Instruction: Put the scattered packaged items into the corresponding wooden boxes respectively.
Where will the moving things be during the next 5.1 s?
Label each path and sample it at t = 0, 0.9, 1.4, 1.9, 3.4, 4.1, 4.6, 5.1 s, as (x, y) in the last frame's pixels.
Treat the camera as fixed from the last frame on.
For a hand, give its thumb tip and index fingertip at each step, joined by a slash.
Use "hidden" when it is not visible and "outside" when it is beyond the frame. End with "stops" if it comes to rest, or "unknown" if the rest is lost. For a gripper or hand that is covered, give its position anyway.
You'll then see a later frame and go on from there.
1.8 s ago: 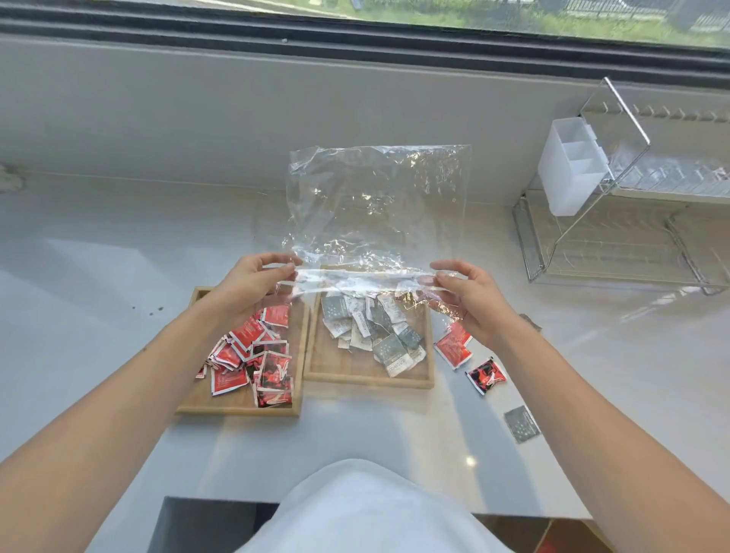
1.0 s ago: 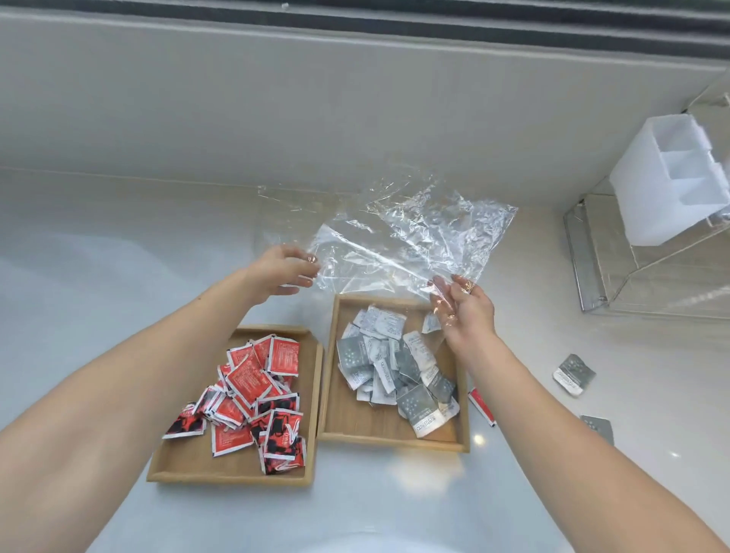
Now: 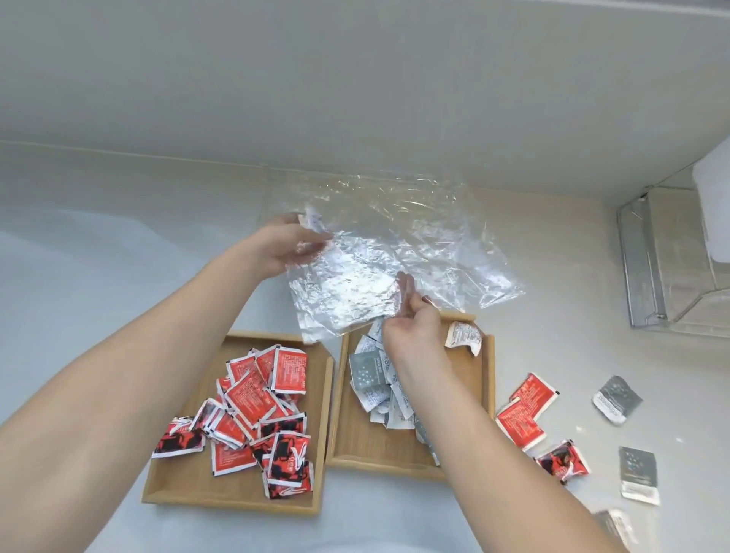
clear plastic bag: (388, 251) (372, 240) (362, 242) (359, 231) stops
red and black packet: (562, 462) (562, 462) (562, 462) (562, 462) (562, 462) (569, 460) (574, 465) (548, 439)
grey and white packet: (617, 528) (617, 528) (617, 528) (617, 528) (617, 528) (607, 533) (639, 535) (645, 475)
grey and white packet: (639, 474) (639, 474) (639, 474) (639, 474) (639, 474) (639, 474) (639, 474) (646, 461)
left hand: (327, 240)/(320, 224) (304, 209)/(297, 194) (359, 263)/(350, 219) (350, 267)/(339, 231) (588, 535)/(585, 485) (584, 494)/(563, 446) (594, 483)/(567, 457) (560, 461)/(545, 456)
right hand: (406, 293)/(412, 285) (467, 288)/(484, 276) (413, 284)/(421, 255) (409, 272)/(411, 239) (651, 545)/(684, 504) (609, 552)/(620, 510) (641, 546)/(646, 526) (647, 497)/(653, 454)

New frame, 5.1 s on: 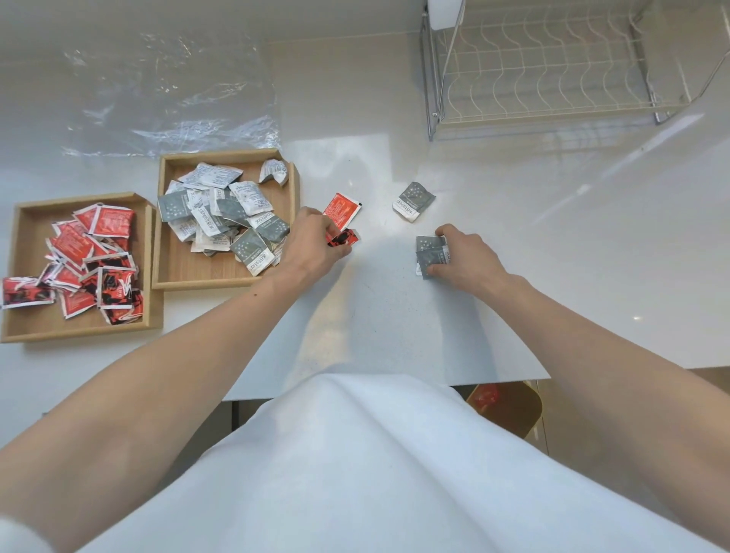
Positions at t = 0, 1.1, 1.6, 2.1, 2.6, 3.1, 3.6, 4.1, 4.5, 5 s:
red and black packet: (343, 238) (339, 212) (339, 219) (335, 232) (263, 271) (106, 332) (47, 334) (63, 308) (70, 301) (78, 308)
grey and white packet: (431, 254) (407, 209) (409, 211) (420, 228) (364, 250) (204, 293) (158, 288) (169, 258) stops
left hand: (348, 250)/(334, 247) (345, 214)/(328, 194) (348, 225)/(328, 204) (334, 232)/(330, 219) (260, 280)/(252, 262) (93, 347)/(94, 329) (31, 343)/(28, 334) (51, 315)/(36, 306) (54, 307)/(41, 291) (51, 315)/(36, 289)
right hand: (428, 268)/(439, 238) (402, 212)/(422, 188) (404, 217)/(415, 202) (421, 228)/(419, 220) (359, 253)/(366, 248) (190, 304)/(204, 287) (143, 283)/(158, 280) (158, 255)/(170, 249) (161, 252)/(171, 248) (158, 255)/(172, 234)

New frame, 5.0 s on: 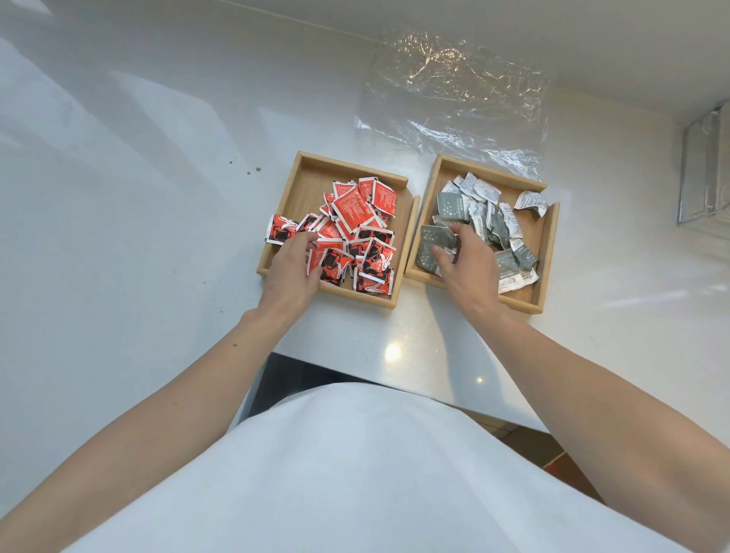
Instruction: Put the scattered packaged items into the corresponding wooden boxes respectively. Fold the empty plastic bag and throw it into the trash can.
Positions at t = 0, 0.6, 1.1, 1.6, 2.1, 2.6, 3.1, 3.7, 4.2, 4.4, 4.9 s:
clear plastic bag: (456, 103) (456, 103) (456, 103) (456, 103) (453, 113) (452, 107) (569, 13) outside outside outside hidden
left hand: (321, 265)/(317, 237) (327, 266)/(323, 240) (409, 168)/(407, 143) (470, 93)/(471, 65) (459, 79)/(463, 49) (460, 82)/(456, 49) (513, 14)/outside outside outside unknown
right hand: (436, 246)/(451, 231) (456, 259)/(465, 238) (495, 192)/(516, 171) (512, 134)/(545, 110) (522, 136)/(550, 132) (526, 101)/(526, 99) (626, 6)/outside outside unknown

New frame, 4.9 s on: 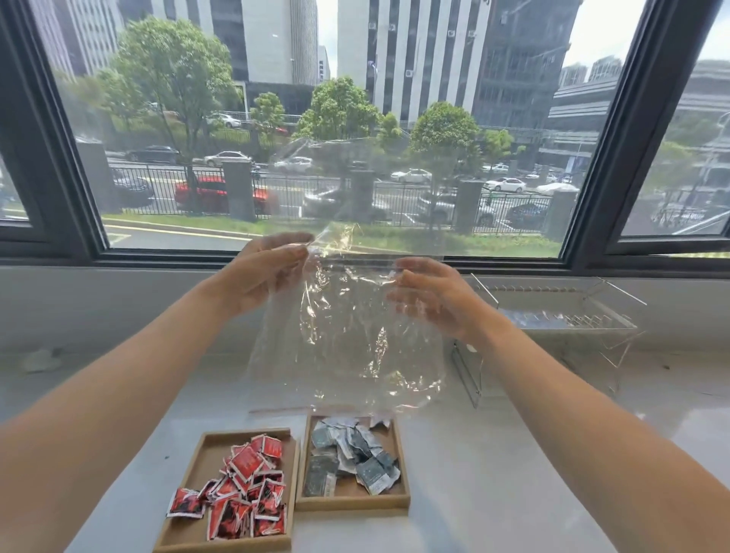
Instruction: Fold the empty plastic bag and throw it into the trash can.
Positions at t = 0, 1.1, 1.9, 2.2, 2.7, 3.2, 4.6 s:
clear plastic bag: (354, 285) (368, 271) (354, 259) (356, 228) (357, 196) (367, 191) (357, 285)
left hand: (306, 252)/(316, 239) (270, 224)/(275, 218) (338, 226)/(346, 207) (333, 210)/(336, 211) (332, 195)/(334, 191) (318, 202)/(330, 175) (327, 288)/(334, 260)
right hand: (402, 279)/(395, 267) (451, 234)/(443, 228) (424, 167)/(406, 181) (450, 134)/(410, 158) (396, 202)/(388, 192) (417, 203)/(404, 176) (388, 305)/(404, 228)

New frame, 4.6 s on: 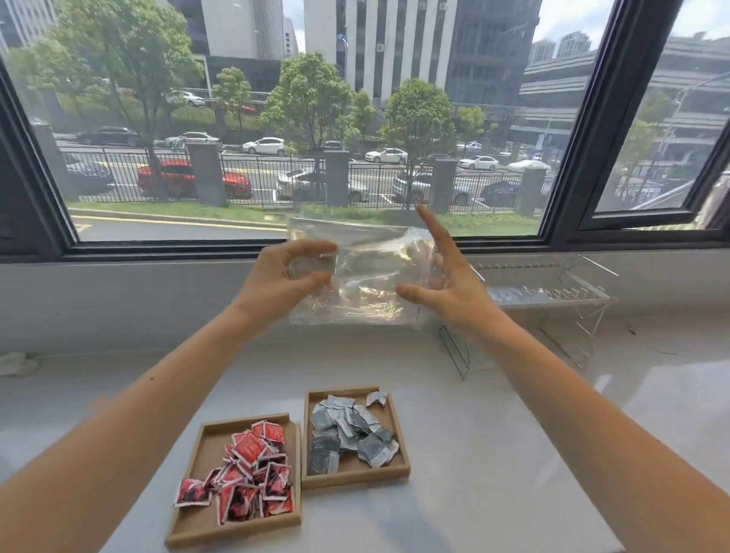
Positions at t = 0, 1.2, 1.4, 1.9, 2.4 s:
clear plastic bag: (360, 274) outside outside outside outside
left hand: (331, 278)/(336, 249) outside outside outside outside
right hand: (393, 292)/(405, 216) outside outside outside outside

